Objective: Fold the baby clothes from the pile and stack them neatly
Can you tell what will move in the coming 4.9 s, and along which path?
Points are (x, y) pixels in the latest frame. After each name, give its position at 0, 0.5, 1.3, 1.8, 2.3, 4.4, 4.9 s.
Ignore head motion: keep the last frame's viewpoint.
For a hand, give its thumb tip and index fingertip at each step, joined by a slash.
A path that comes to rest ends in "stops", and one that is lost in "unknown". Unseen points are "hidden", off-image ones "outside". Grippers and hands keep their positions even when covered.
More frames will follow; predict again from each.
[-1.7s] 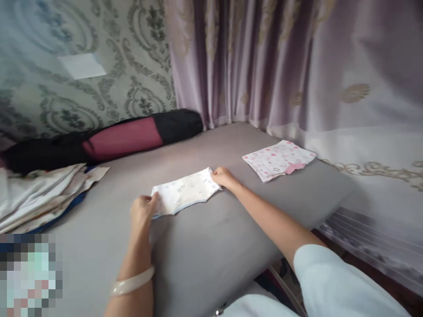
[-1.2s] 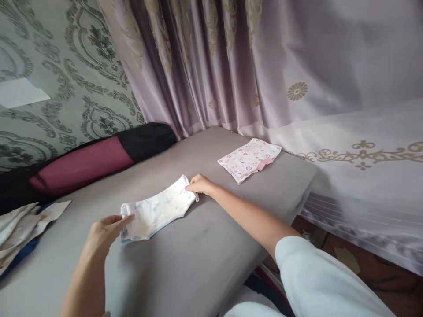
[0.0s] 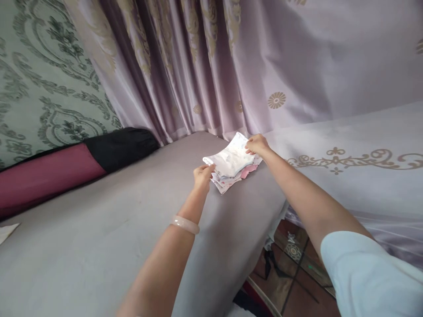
cream printed baby top with blue trim: (231, 158) (236, 159) (235, 161) (233, 163) (233, 169) stops
left hand: (216, 165)/(213, 168) (224, 165)/(220, 171) (225, 169)/(222, 175) (209, 179)/(210, 180) (148, 220)/(146, 223) unknown
right hand: (246, 148)/(245, 147) (249, 151)/(248, 150) (250, 154)/(250, 152) (248, 152)/(248, 149) (241, 151)/(241, 152) (168, 215)/(162, 196) (164, 217)/(162, 200)

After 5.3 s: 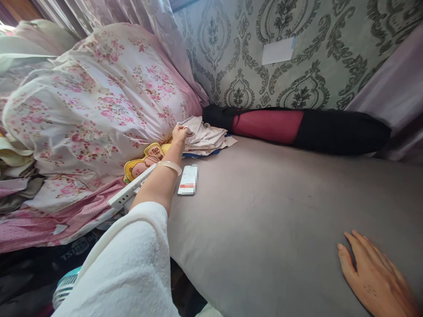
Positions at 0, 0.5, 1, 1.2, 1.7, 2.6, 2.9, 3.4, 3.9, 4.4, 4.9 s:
white long-sleeved baby shirt: (205, 131) (221, 129) (276, 154) (299, 176) (316, 188) (368, 217) hidden hidden outside (411, 176) hidden
right hand: (341, 250)/(343, 228) (343, 249)/(346, 235) (335, 202)/(334, 187) (329, 183)/(343, 161) (334, 174)/(341, 163) outside unknown

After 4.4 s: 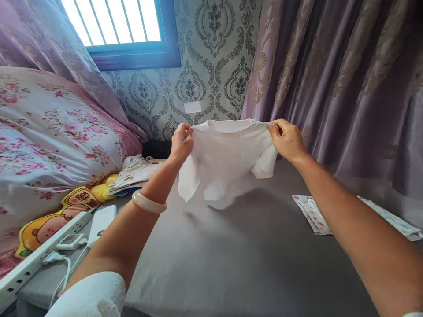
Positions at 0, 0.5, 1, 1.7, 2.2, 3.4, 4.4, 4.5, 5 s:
white long-sleeved baby shirt: (226, 158) (227, 167) (225, 223) (223, 206) (223, 205) (222, 199) (221, 201) (221, 201) (227, 208)
left hand: (190, 129)/(192, 130) (172, 123)/(173, 124) (201, 180)/(200, 181) (203, 174)/(201, 175) unknown
right hand: (267, 123)/(266, 128) (284, 126)/(280, 127) (245, 178)/(245, 180) (238, 174)/(239, 176) (263, 183)/(261, 187) (253, 222)/(264, 230) (232, 201)/(237, 192) (234, 201)/(238, 193) (281, 182)/(278, 177)

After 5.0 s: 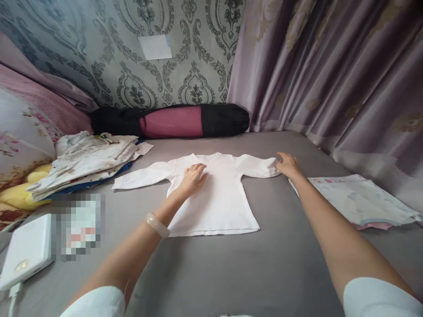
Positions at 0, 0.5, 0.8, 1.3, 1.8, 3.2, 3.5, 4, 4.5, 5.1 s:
white long-sleeved baby shirt: (215, 194) (215, 194) (216, 194) (211, 196) (201, 196) hidden (210, 195) stops
left hand: (206, 175)/(207, 168) (238, 171)/(235, 161) (241, 174)/(235, 158) (230, 173)/(227, 157) (146, 173)/(140, 170) unknown

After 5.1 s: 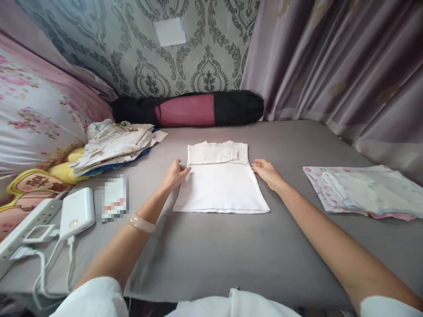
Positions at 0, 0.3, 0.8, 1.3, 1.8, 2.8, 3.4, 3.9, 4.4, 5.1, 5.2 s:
white long-sleeved baby shirt: (220, 178) (220, 178) (223, 195) (222, 169) (220, 166) (219, 167) (220, 169) (220, 168) (221, 143) (222, 174) (222, 174)
left hand: (191, 169)/(184, 161) (188, 194)/(180, 187) (178, 218)/(180, 205) (183, 161)/(186, 158) (196, 156)/(190, 152) (205, 163)/(198, 155) (197, 156)/(195, 156) (196, 157)/(197, 155) unknown
right hand: (252, 164)/(251, 159) (258, 190)/(258, 181) (272, 219)/(267, 213) (258, 169)/(257, 155) (244, 163)/(249, 151) (234, 163)/(239, 154) (241, 155)/(241, 155) (243, 156)/(241, 152) (255, 134)/(251, 132) (261, 185)/(250, 183) (263, 188)/(250, 187)

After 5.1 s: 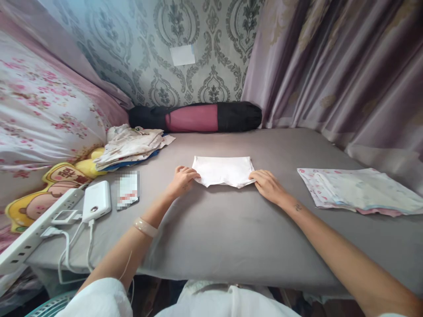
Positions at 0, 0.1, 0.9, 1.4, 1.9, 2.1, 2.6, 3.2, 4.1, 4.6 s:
white long-sleeved baby shirt: (223, 172) (223, 172) (222, 171) (222, 171) (222, 171) (222, 171) (222, 171) (222, 171) (221, 172) (244, 169)
left hand: (191, 179)/(201, 178) (190, 182)/(200, 181) (222, 170)/(220, 164) (219, 166)/(214, 160) (214, 167)/(208, 160) (223, 178)/(218, 168) (218, 180)/(213, 169) (206, 169)/(200, 161) (196, 167)/(194, 172) (219, 156)/(214, 159)
right hand: (259, 182)/(248, 181) (260, 185)/(248, 184) (225, 171)/(224, 162) (231, 166)/(231, 159) (233, 168)/(236, 160) (225, 177)/(225, 166) (228, 179)/(228, 169) (240, 169)/(243, 162) (247, 168)/(247, 169) (271, 168)/(272, 169)

